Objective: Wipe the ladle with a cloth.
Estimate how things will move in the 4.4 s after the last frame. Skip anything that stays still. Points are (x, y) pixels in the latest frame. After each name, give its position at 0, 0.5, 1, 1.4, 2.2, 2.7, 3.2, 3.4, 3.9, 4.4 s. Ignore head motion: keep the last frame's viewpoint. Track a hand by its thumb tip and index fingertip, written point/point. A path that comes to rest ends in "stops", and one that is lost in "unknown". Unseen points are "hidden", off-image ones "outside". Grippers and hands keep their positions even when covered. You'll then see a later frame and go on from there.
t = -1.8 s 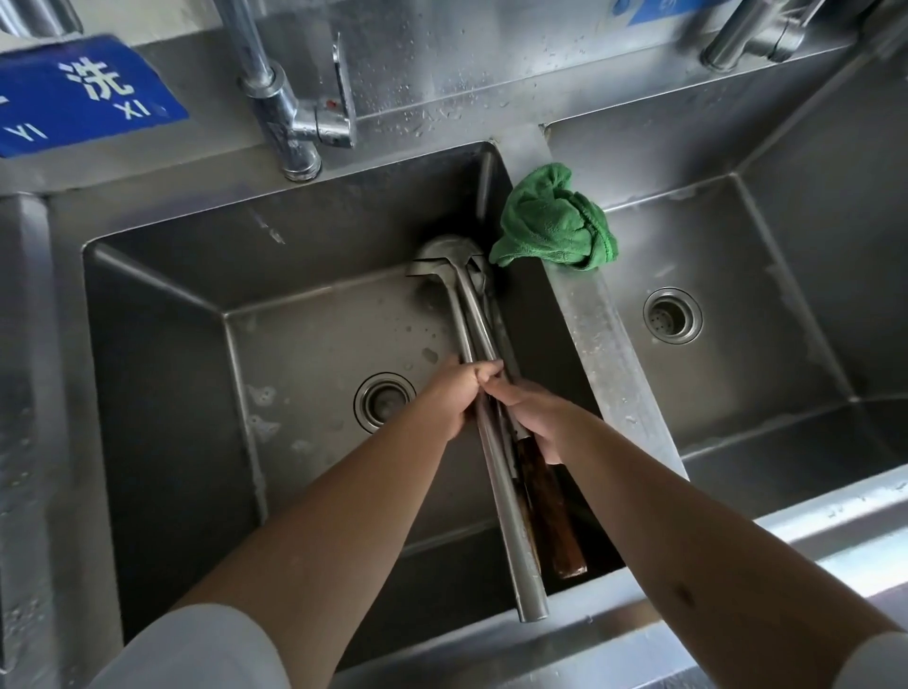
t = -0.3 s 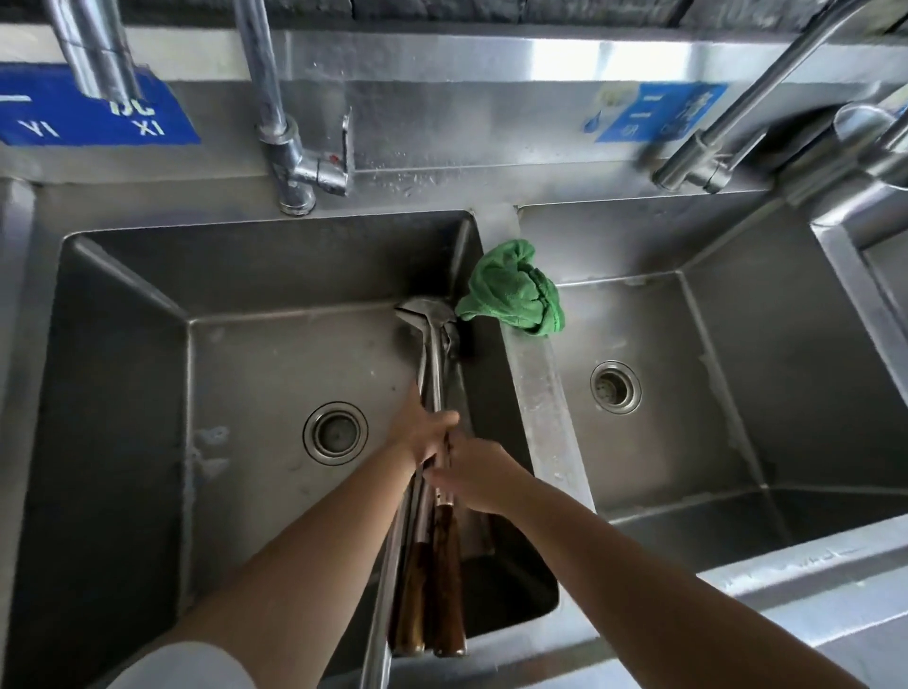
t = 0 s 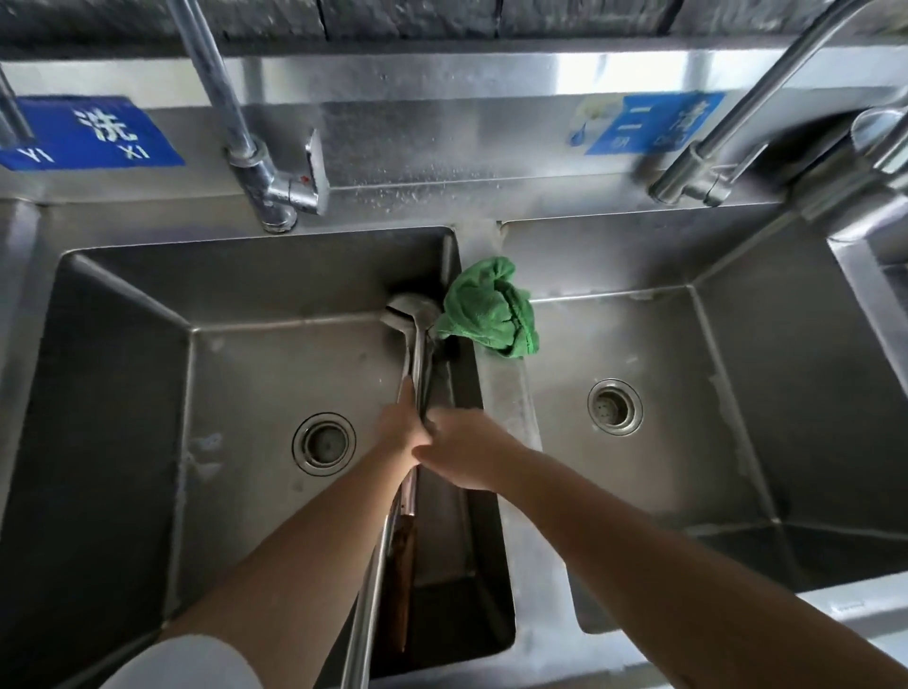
green cloth: (488, 308) (474, 297) (473, 294) (475, 294) (278, 388) (5, 518) (17, 509) outside outside outside
steel ladle with dark wooden handle: (411, 476) (376, 483) (351, 456) (303, 484) (81, 664) outside outside outside outside outside
all-steel ladle: (389, 511) (385, 516) (385, 496) (314, 455) stops
steel ladle with brown wooden handle: (387, 490) (354, 466) (321, 442) stops
left hand: (427, 422)/(408, 378) (394, 422)/(385, 398) (385, 405)/(390, 399) (351, 422)/(354, 407) (114, 670)/(112, 662) outside outside outside outside outside
right hand: (415, 442)/(425, 438) (459, 335)/(467, 286) (464, 328)/(468, 290) (465, 332)/(469, 291) (249, 433)/(277, 370) outside outside outside unknown

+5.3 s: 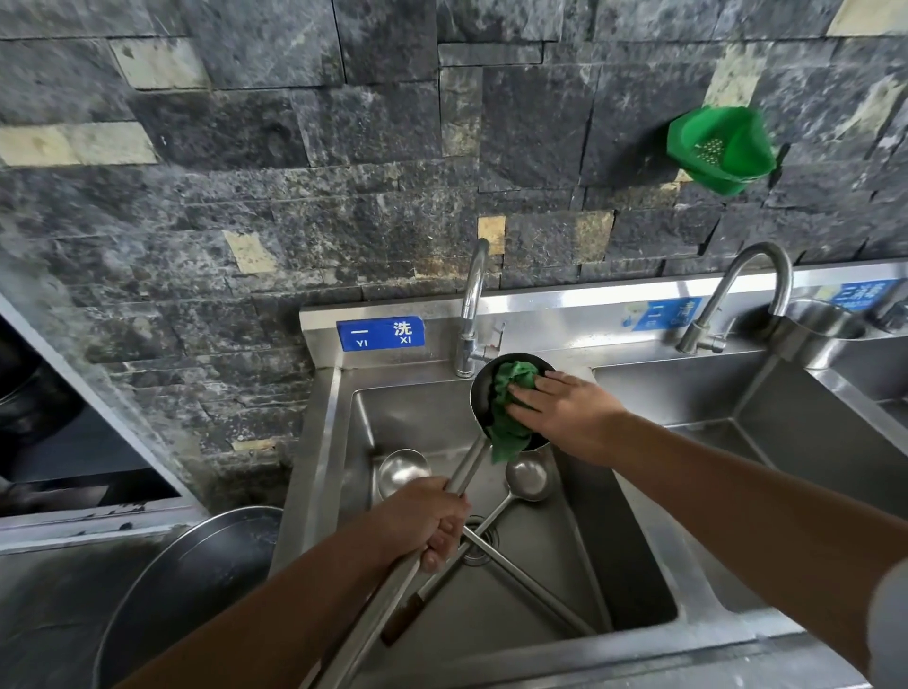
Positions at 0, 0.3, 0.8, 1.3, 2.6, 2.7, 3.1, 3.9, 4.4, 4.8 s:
green cloth: (512, 406) (569, 407) (622, 429) (605, 452) (618, 460) stops
steel ladle with dark wooden handle: (426, 533) (460, 521) (493, 514) (528, 515) (736, 556) (736, 563) (728, 584) (737, 559) (722, 549) (722, 549)
left hand: (469, 509)/(461, 505) (501, 490)/(492, 487) (525, 481)/(526, 475) (562, 475)/(560, 471) (763, 499)/(760, 500) (756, 506)/(760, 506) (739, 530)/(748, 522) (726, 494)/(734, 511) (532, 535)/(531, 539) (456, 566)/(442, 562)
right hand: (567, 453)/(533, 422) (608, 416)/(583, 408) (645, 447)/(636, 430) (604, 485)/(597, 452) (748, 499)/(752, 505) (748, 512)/(754, 514) (729, 534)/(733, 544) (721, 503)/(718, 485) (546, 518)/(543, 524) (507, 572)/(508, 559)

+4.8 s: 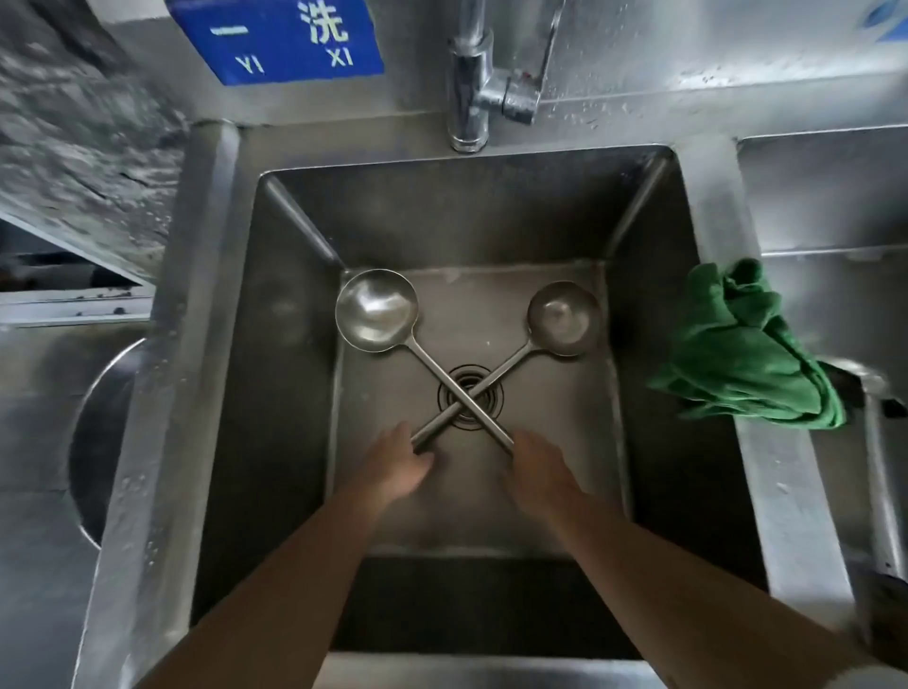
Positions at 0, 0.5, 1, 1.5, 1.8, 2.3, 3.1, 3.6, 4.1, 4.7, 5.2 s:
green cloth: (745, 352) (745, 352) (745, 352) (745, 352) (745, 352) (745, 352) (745, 352) (745, 352) (745, 352) (713, 327) (636, 284)
all-steel ladle: (461, 395) (464, 412) (530, 425) (584, 477) (586, 473) (590, 451) (625, 447) (611, 453) (511, 479) (495, 516) (535, 567)
steel ladle with brown wooden handle: (461, 405) (483, 418) (490, 427) (517, 465) (523, 458) (538, 442) (565, 439) stops
left hand: (432, 453)/(416, 439) (459, 463)/(451, 453) (490, 462)/(482, 477) (538, 485)/(533, 502) (562, 490)/(552, 509) (561, 470)/(565, 465) (578, 436)/(538, 416) (597, 383)/(602, 386) (554, 402)/(566, 432) (503, 547)/(528, 538) (549, 615)/(562, 609)
right hand: (502, 471)/(508, 446) (489, 456)/(501, 458) (536, 449)/(541, 461) (579, 499)/(593, 496) (554, 504)/(587, 481) (592, 517)/(600, 516) (614, 504)/(614, 504) (625, 512)/(607, 518) (735, 401)/(715, 377) (717, 358)/(696, 318) (706, 324)/(623, 278)

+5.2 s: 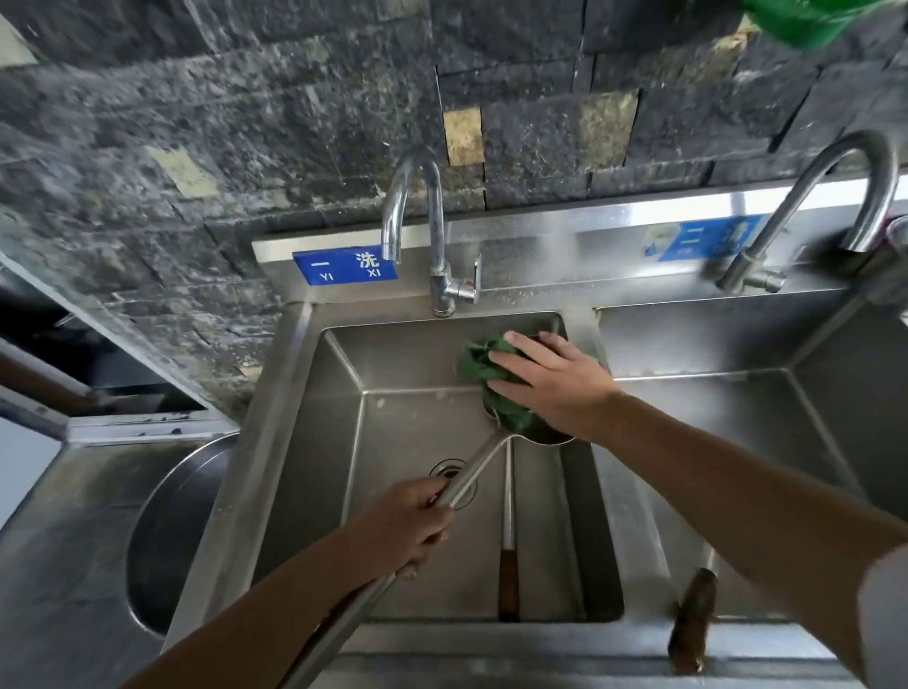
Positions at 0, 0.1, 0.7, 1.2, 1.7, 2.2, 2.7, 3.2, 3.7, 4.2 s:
green cloth: (502, 378) (508, 369) (540, 320) (505, 370) (594, 246) (506, 285) (523, 332) (610, 437) (589, 427) (589, 427)
all-steel ladle: (445, 501) (445, 500) (446, 468) (413, 452) (414, 458) (422, 477) (412, 451) (437, 459) (496, 475) (651, 526)
left hand: (446, 512)/(455, 516) (450, 510)/(457, 519) (447, 473)/(451, 486) (419, 454)/(434, 429) (420, 470)/(417, 454) (417, 508)/(439, 490) (428, 455)/(440, 446) (469, 443)/(482, 433) (548, 449)/(555, 443) (731, 443)/(722, 465)
right hand: (535, 395)/(492, 374) (537, 388)/(490, 358) (561, 346)/(538, 299) (491, 375)/(487, 364) (576, 251)/(571, 248) (495, 270)/(496, 283) (526, 355)/(526, 336) (576, 471)/(583, 424) (585, 452)/(617, 396) (684, 496)/(674, 514)

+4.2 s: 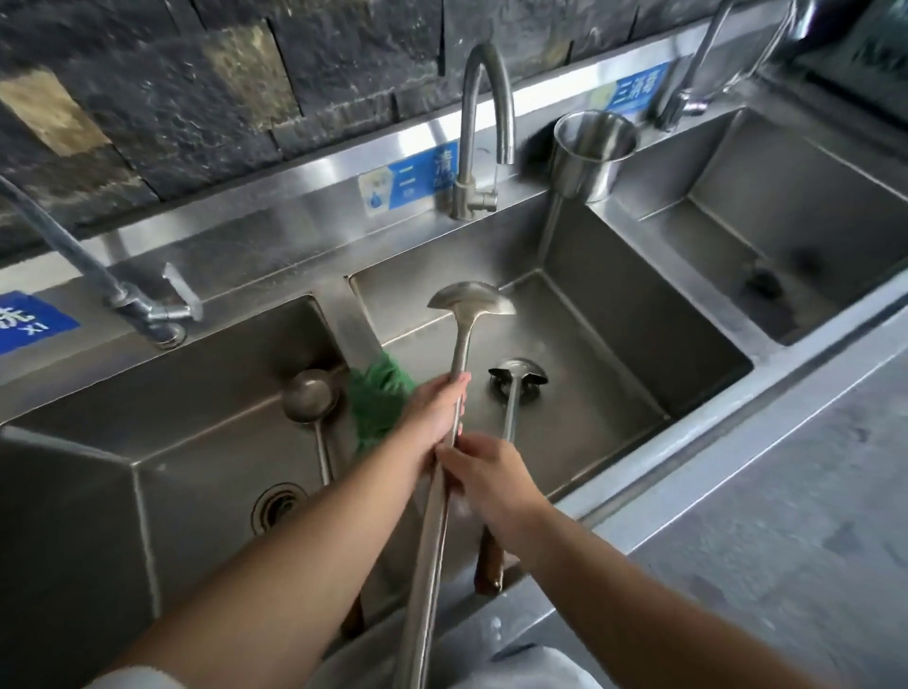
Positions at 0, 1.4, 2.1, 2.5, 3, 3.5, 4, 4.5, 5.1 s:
green cloth: (380, 399) (380, 399) (380, 399) (380, 399) (380, 399) (380, 399) (376, 381) (380, 378) (54, 208)
all-steel ladle: (440, 476) (522, 475) (511, 456) stops
steel ladle with brown wooden handle: (329, 490) (329, 490) (329, 490) (329, 490) (329, 490) (323, 505) (264, 516) (170, 620) outside
left hand: (471, 374)/(469, 397) (529, 444)/(536, 451) (421, 410)/(413, 388) (329, 452)/(307, 433) (346, 441)/(319, 428) (329, 441)/(323, 421) (286, 446)/(295, 432) (222, 506)/(228, 511) outside
right hand: (434, 451)/(431, 472) (534, 459)/(534, 456) (424, 423)/(428, 373) (342, 453)/(349, 378) (340, 426)/(337, 366) (346, 416)/(341, 365) (345, 404)/(351, 361) (358, 375)/(366, 369) outside

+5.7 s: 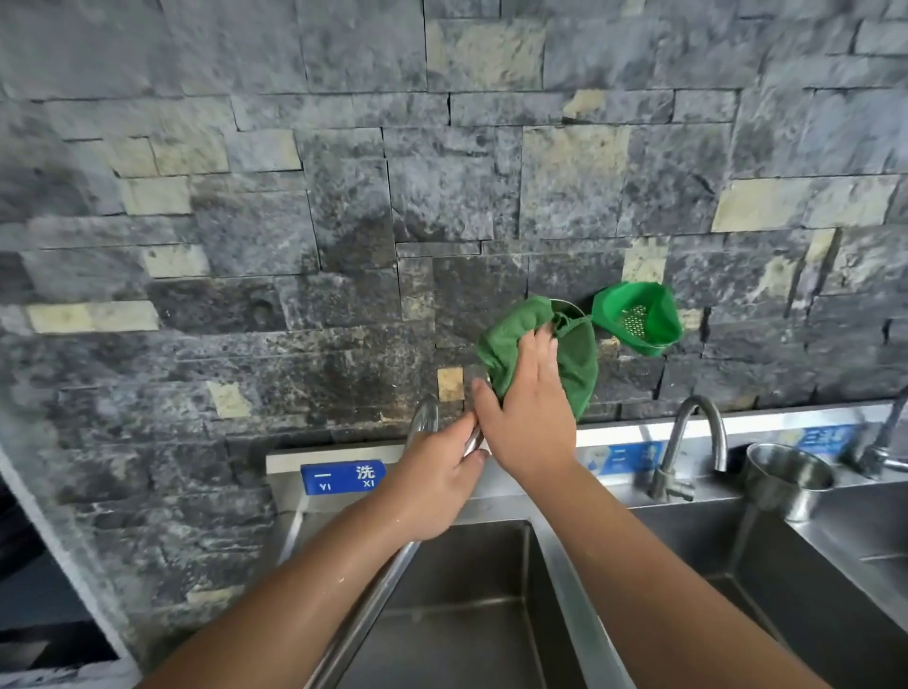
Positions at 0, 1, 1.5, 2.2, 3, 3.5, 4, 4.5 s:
green cloth: (539, 355) (592, 336) (486, 340) (499, 361) (583, 519) (581, 599) (582, 612) (580, 610)
steel ladle with brown wooden handle: (420, 528) (407, 531) (403, 537) (389, 531) (501, 546) (515, 594) (538, 640) (635, 659)
left hand: (488, 445)/(497, 402) (463, 439)/(470, 428) (470, 428)/(476, 425) (443, 462)/(459, 449) (520, 522)/(544, 495) (523, 598)/(528, 578) (543, 613)/(554, 600) (639, 596)/(642, 597)
right hand: (478, 375)/(528, 328) (567, 313)/(562, 315) (423, 386)/(444, 359) (496, 331)/(477, 338) (595, 458)/(575, 472) (565, 614)/(575, 597) (554, 644)/(549, 589) (646, 628)/(634, 655)

